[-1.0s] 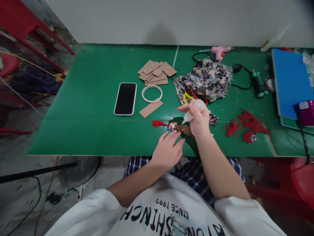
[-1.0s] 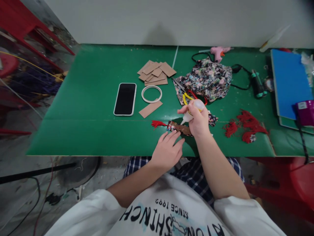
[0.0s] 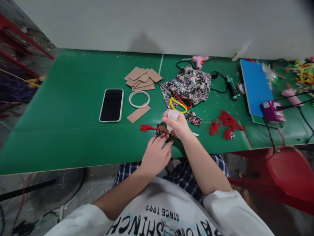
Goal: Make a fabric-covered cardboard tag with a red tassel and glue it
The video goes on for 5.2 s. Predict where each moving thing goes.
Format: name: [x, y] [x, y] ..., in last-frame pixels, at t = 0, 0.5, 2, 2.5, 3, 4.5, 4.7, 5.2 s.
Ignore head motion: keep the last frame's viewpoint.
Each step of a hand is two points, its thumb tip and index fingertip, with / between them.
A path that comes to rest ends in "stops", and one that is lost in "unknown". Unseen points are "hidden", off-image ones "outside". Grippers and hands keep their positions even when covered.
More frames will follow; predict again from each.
right hand: [162, 118]/[164, 119] [162, 119]/[162, 114] [167, 113]/[165, 117] [166, 113]/[165, 117] [172, 109]/[167, 115] [163, 115]/[163, 117] stops

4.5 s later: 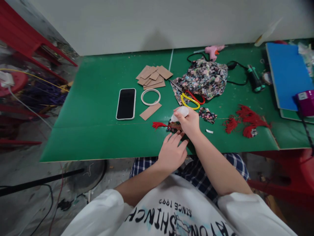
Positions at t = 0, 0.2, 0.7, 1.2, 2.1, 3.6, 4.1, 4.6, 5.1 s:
right hand: [174, 111]/[174, 113] [174, 111]/[174, 114] [173, 112]/[175, 116] [175, 111]/[177, 117] [174, 116]/[182, 110] [174, 110]/[178, 119] stops

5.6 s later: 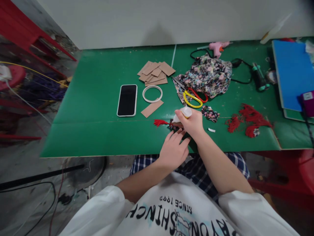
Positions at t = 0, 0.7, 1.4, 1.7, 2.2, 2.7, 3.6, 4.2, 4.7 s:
white glue bottle: [183, 114] [181, 109] [177, 110] [176, 109] [185, 107] [183, 109] [180, 112] stops
right hand: [175, 110]/[179, 118] [176, 108]/[172, 99] [175, 105]/[170, 105] [175, 109]/[167, 101] [177, 104]/[183, 105] [175, 115]/[176, 108] [171, 112]/[182, 118] stops

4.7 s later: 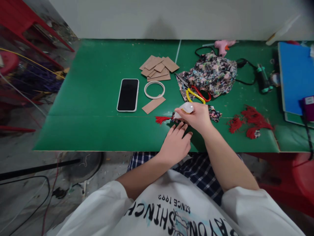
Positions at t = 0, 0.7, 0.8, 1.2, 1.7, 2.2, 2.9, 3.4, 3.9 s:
white glue bottle: [184, 109] [187, 107] [188, 106] [191, 105] [185, 109] stops
right hand: [176, 109]/[185, 115] [180, 105]/[187, 111] [182, 103]/[187, 109] [188, 97]/[190, 106] [177, 107]/[187, 113] [176, 111]/[185, 115] stops

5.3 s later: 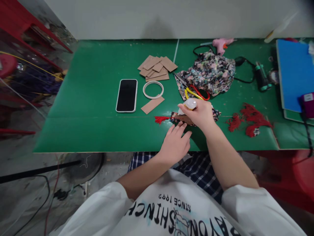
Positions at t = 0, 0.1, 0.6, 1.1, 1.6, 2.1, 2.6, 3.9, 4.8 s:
white glue bottle: [187, 106] [187, 108] [182, 112] [187, 111] [187, 112] [252, 86] [251, 93] [230, 102] [230, 102]
small floral fabric piece: [216, 114] [216, 114] [216, 114] [216, 114] [216, 114] [216, 114] [218, 113] [224, 107] [197, 127]
left hand: [188, 140]/[191, 133] [188, 140]/[191, 133] [189, 139]/[192, 133] [188, 140]/[192, 133] [188, 139]/[192, 132] [192, 137]/[192, 131] [213, 114]/[211, 111] [215, 105]/[211, 102] [198, 132]/[192, 105]
right hand: [179, 106]/[190, 112] [177, 109]/[187, 114] [174, 113]/[183, 117] [178, 114]/[188, 117] [179, 114]/[188, 117] [258, 84]/[261, 81] [252, 91]/[249, 91] [284, 98]/[266, 96] [202, 121]/[201, 109]

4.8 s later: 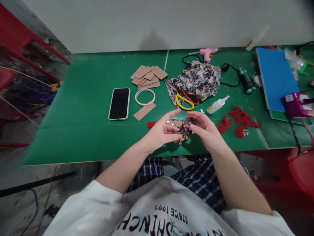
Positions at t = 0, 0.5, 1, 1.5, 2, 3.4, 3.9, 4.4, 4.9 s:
small floral fabric piece: [183, 130] [175, 143] [180, 142] [180, 132] [172, 125] [169, 124] stops
left hand: [184, 136]/[179, 110] [176, 141]/[181, 118] [175, 138]/[170, 119] [147, 120]/[147, 110] [153, 127]/[158, 124] [159, 132]/[164, 125] stops
right hand: [189, 125]/[187, 113] [172, 143]/[166, 131] [172, 132]/[172, 135] [172, 123]/[173, 124] [164, 118]/[166, 121] [164, 118]/[166, 119] stops

